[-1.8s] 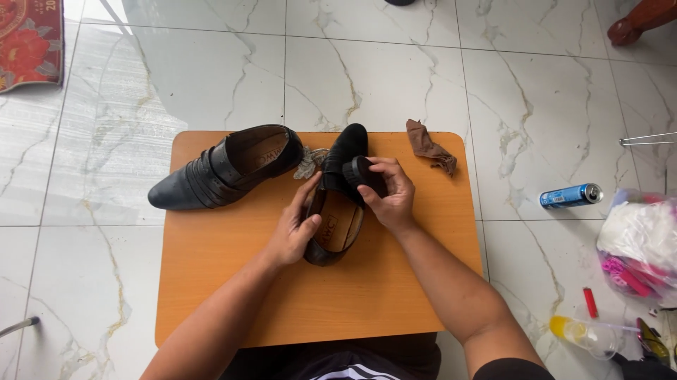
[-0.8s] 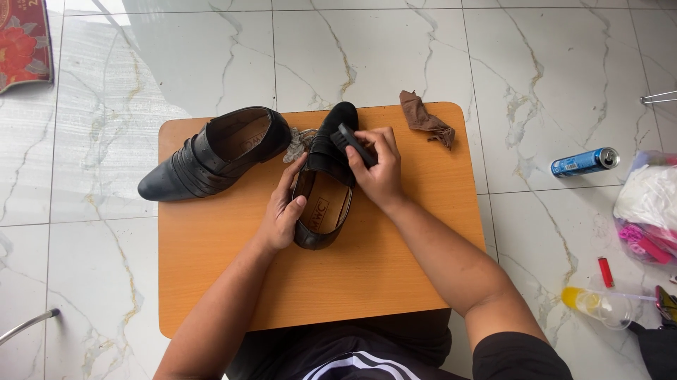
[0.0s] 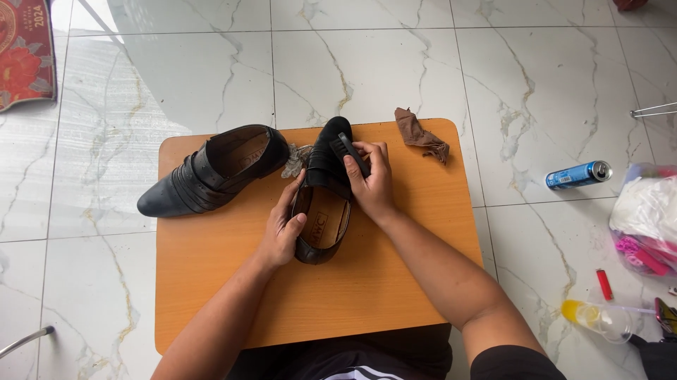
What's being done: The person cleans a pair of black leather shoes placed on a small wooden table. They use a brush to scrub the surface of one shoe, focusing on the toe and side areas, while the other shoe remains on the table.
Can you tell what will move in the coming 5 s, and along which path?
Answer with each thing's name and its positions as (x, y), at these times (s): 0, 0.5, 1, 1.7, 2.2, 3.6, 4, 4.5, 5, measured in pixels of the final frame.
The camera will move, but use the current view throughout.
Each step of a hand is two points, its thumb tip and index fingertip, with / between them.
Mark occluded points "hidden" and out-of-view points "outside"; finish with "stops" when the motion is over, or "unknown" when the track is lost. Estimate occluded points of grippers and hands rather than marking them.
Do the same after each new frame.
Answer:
black oval shoe brush: (350, 154) (352, 169) (351, 171) (353, 161) (350, 166) (355, 169) (348, 177) (350, 164) (358, 155)
right hand: (347, 157)/(353, 146) (349, 169)/(351, 159) (347, 171)/(351, 162) (352, 163)/(355, 155) (345, 171)/(352, 158) (355, 170)/(354, 162) (344, 181)/(352, 165) (343, 174)/(353, 158) (350, 163)/(360, 148)

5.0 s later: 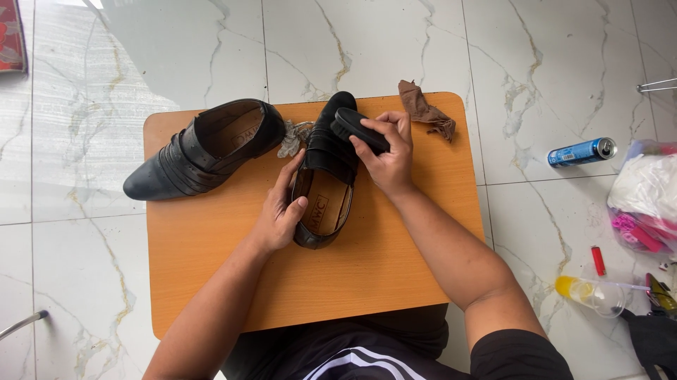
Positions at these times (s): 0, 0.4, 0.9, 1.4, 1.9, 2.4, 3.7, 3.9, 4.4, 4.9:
black oval shoe brush: (359, 130) (350, 134) (350, 137) (344, 143) (344, 149) (347, 136) (345, 131) (345, 130) (341, 148) (341, 140)
right hand: (350, 139)/(360, 123) (343, 144)/(352, 128) (349, 144)/(352, 128) (344, 158)/(340, 127) (343, 163)/(339, 132) (344, 150)/(344, 122) (343, 147)/(344, 118) (344, 153)/(347, 120) (344, 162)/(343, 131) (344, 153)/(344, 123)

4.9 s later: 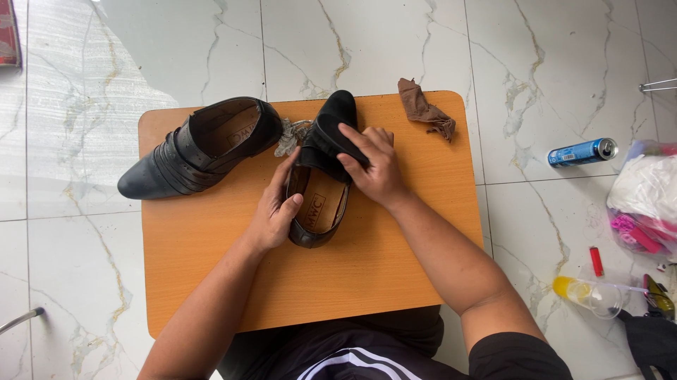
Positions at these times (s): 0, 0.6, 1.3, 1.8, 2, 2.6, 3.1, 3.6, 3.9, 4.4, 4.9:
black oval shoe brush: (340, 138) (352, 121) (343, 134) (342, 141) (345, 141) (343, 140) stops
right hand: (342, 151)/(343, 120) (346, 135)/(354, 106) (341, 150)/(347, 120) (344, 153)/(341, 127) (349, 152)/(344, 127) (350, 148)/(340, 129) (348, 146)/(342, 129) stops

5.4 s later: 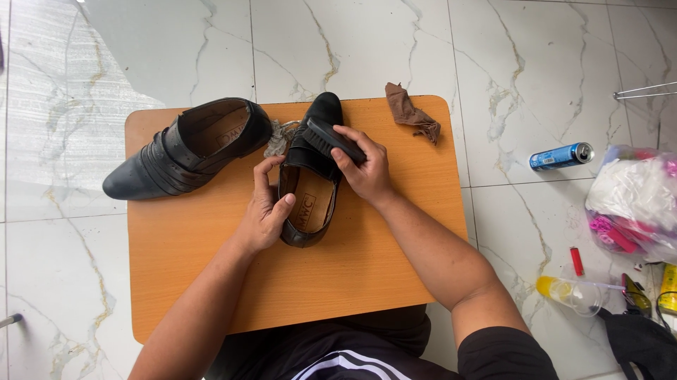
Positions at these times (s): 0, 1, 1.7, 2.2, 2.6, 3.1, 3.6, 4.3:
black leather shoe: (312, 169) (311, 167) (310, 167) (310, 168) (310, 169) (309, 174) (313, 165) (306, 156)
black oval shoe brush: (333, 139) (321, 152) (328, 134) (324, 141) (326, 140) (340, 131) (356, 119) (353, 122)
left hand: (291, 197)/(285, 159) (290, 196)/(282, 162) (289, 196)/(283, 160) (290, 196)/(286, 155) (289, 198)/(287, 159) (288, 224)/(301, 181) (289, 213)/(312, 164) (288, 205)/(284, 167)
right hand: (333, 149)/(331, 130) (324, 166)/(321, 139) (330, 147)/(332, 126) (327, 155)/(327, 130) (326, 154)/(327, 128) (339, 153)/(344, 123) (354, 137)/(366, 108) (350, 138)/(359, 111)

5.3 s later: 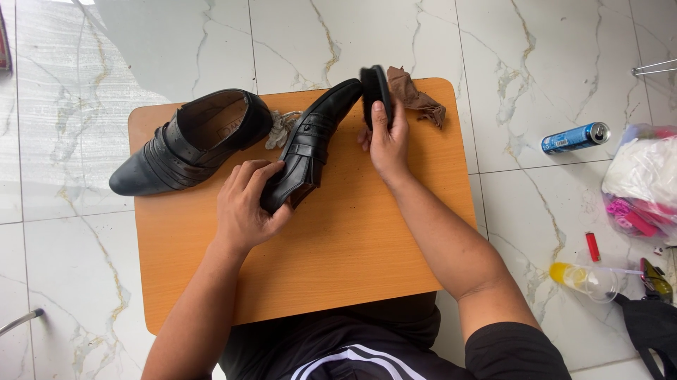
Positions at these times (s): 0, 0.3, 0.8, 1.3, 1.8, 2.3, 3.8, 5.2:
black oval shoe brush: (377, 97) (374, 96) (367, 98) (344, 129) (353, 110) (360, 104) (344, 125) (343, 124)
right hand: (382, 106)/(378, 98) (381, 104)/(371, 95) (368, 118)/(380, 85) (337, 154)/(346, 120) (347, 135)/(355, 102) (353, 127)/(364, 95) (338, 148)/(349, 114) (340, 144)/(349, 112)

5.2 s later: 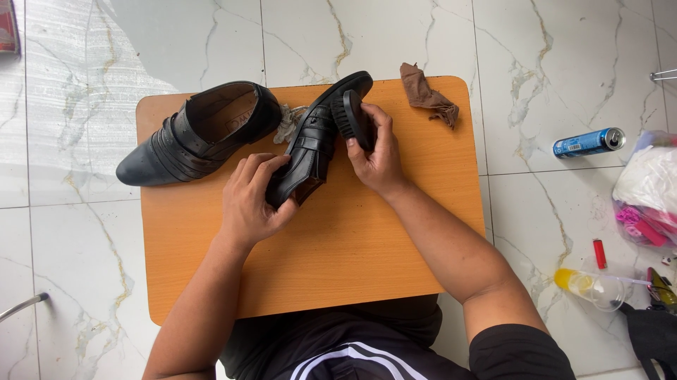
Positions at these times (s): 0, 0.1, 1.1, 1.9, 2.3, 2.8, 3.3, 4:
black oval shoe brush: (352, 119) (352, 120) (351, 120) (351, 122) (349, 127) (342, 144) (345, 130) (344, 137)
right hand: (348, 140)/(359, 107) (347, 139)/(360, 107) (348, 139)/(361, 108) (343, 146)/(358, 113) (343, 150)/(352, 116) (340, 161)/(343, 126) (343, 152)/(346, 117) (345, 154)/(348, 120)

